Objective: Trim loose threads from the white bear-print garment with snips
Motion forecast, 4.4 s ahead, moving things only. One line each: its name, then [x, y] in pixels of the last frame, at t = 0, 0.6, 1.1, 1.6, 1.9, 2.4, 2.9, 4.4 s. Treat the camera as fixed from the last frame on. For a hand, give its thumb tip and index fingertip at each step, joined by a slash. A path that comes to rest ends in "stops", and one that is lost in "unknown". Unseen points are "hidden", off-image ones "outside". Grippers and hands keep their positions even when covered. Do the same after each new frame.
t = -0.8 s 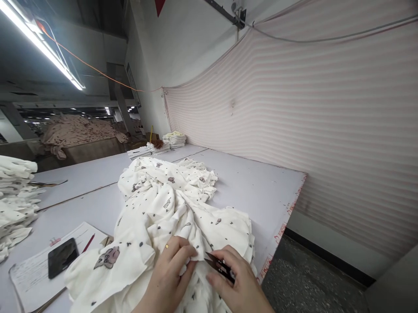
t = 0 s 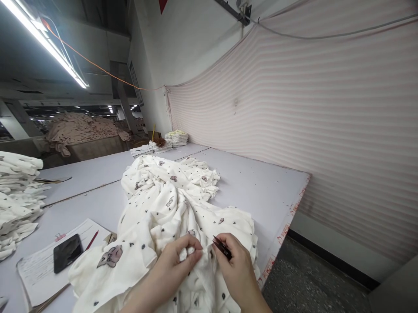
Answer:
black thread snips: [223, 248] [220, 251] [219, 257] [222, 259] [227, 248] [246, 255] [247, 239] [258, 254]
left hand: [200, 250]/[200, 255] [204, 252]/[204, 256] [204, 248]/[201, 251] [207, 250]/[204, 253] [196, 235]/[194, 240] [225, 251]/[227, 238] [141, 203]/[147, 201] [201, 215]/[203, 211]
right hand: [216, 248]/[215, 252] [213, 244]/[213, 252] [210, 253]/[206, 253] [211, 254]/[207, 254] [224, 249]/[222, 251] [238, 247]/[234, 245] [244, 239]/[242, 228] [246, 247]/[242, 246]

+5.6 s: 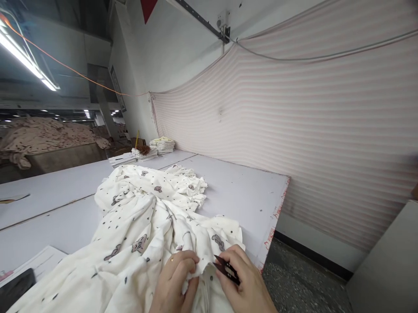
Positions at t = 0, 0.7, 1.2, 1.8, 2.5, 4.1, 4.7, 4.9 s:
black thread snips: [227, 270] [227, 274] [226, 272] [211, 259] [219, 259] [205, 262] [211, 243] [216, 245]
left hand: [189, 271]/[195, 274] [190, 270]/[198, 270] [191, 267]/[198, 267] [197, 251]/[201, 258] [198, 251]/[198, 255] [184, 259]/[181, 247] [167, 270]/[169, 270] [168, 269]/[177, 260]
right hand: [222, 269]/[217, 263] [219, 270]/[211, 272] [218, 271]/[211, 264] [203, 257]/[204, 259] [207, 254]/[207, 259] [196, 258]/[194, 261] [205, 252]/[199, 239] [208, 246]/[205, 242]

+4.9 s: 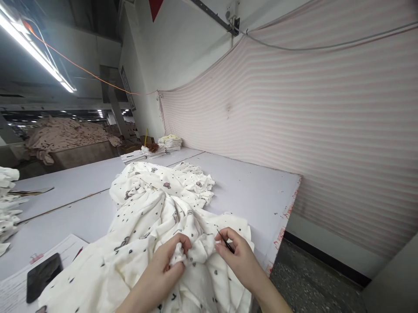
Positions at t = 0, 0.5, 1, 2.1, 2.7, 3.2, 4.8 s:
black thread snips: [226, 243] [220, 246] [221, 262] [215, 255] [220, 251] [217, 258] [250, 263]
left hand: [180, 263]/[187, 255] [196, 250]/[198, 254] [193, 256]/[201, 258] [195, 245]/[197, 252] [198, 245]/[201, 251] [197, 251]/[197, 244] unknown
right hand: [217, 243]/[214, 239] [214, 245]/[209, 246] [215, 260]/[208, 252] [208, 255]/[205, 244] [210, 249]/[207, 241] [209, 254]/[206, 247] [247, 257]/[245, 256]

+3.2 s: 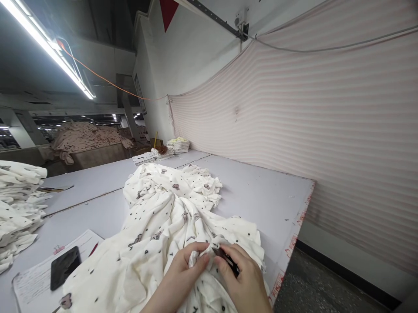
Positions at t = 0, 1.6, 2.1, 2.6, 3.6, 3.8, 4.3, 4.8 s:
black thread snips: [227, 260] [260, 268] [246, 280] [252, 292] [237, 292] [238, 292] [244, 277] [237, 266]
white bear-print garment: [169, 243] [173, 243] [176, 250] [179, 246] [178, 244] stops
right hand: [219, 255]/[216, 248] [257, 262]/[254, 261] [239, 269]/[233, 264] [240, 278]/[233, 276] [230, 294]/[222, 282] [230, 290]/[221, 283] [234, 269]/[231, 263] [228, 265]/[226, 264]

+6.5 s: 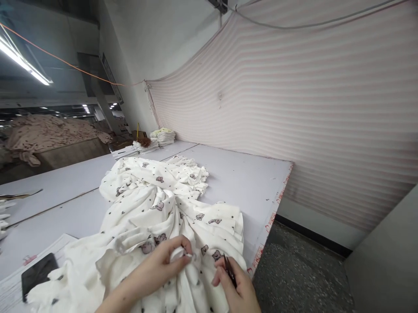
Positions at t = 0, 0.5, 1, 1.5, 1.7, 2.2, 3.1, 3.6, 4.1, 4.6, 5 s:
black thread snips: [229, 270] [195, 248] [196, 258] [219, 260] [216, 285] [218, 258] [217, 267] [234, 252] [245, 260] [234, 271] [231, 273]
left hand: [191, 256]/[192, 258] [164, 240]/[168, 248] [162, 244]/[166, 254] [190, 263]/[192, 263] [191, 261]/[197, 259] [195, 255]/[197, 260] [198, 259]/[200, 262] [196, 255]/[200, 255] [166, 227]/[167, 226] [210, 266]/[214, 247] [192, 254]/[198, 255]
right hand: [216, 268]/[212, 268] [184, 253]/[186, 247] [188, 266]/[185, 252] [216, 259]/[215, 261] [207, 273]/[205, 261] [208, 258]/[207, 254] [207, 263]/[204, 265] [221, 250]/[218, 247] [231, 257]/[232, 253] [227, 262]/[223, 259] [221, 270]/[218, 264]

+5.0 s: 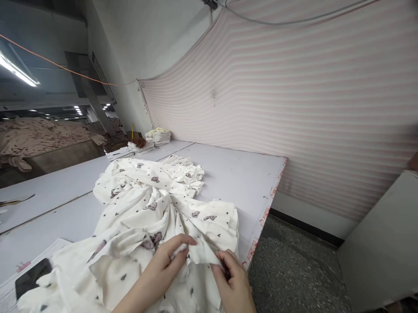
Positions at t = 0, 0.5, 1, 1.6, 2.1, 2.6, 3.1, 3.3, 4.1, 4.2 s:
black thread snips: [225, 266] [225, 270] [220, 268] [218, 260] [208, 254] [213, 258] [227, 252] [237, 254] [233, 256] [228, 253]
white bear-print garment: [149, 240] [147, 242] [145, 243] [146, 241] [145, 238] [145, 239] [147, 243] [148, 242] [155, 227] [155, 227]
left hand: [186, 250]/[192, 251] [182, 262]/[185, 264] [182, 263]/[186, 264] [185, 263]/[187, 263] [195, 251]/[198, 254] [193, 247]/[194, 249] [173, 230]/[174, 231] [141, 213]/[141, 217] [207, 240]/[207, 241] [201, 245]/[204, 243]
right hand: [214, 264]/[212, 259] [214, 270]/[210, 254] [215, 268]/[208, 256] [211, 261]/[208, 254] [203, 253]/[199, 252] [204, 255]/[200, 253] [217, 250]/[217, 247] [230, 249]/[232, 250] [223, 254]/[225, 241] [221, 254]/[223, 243]

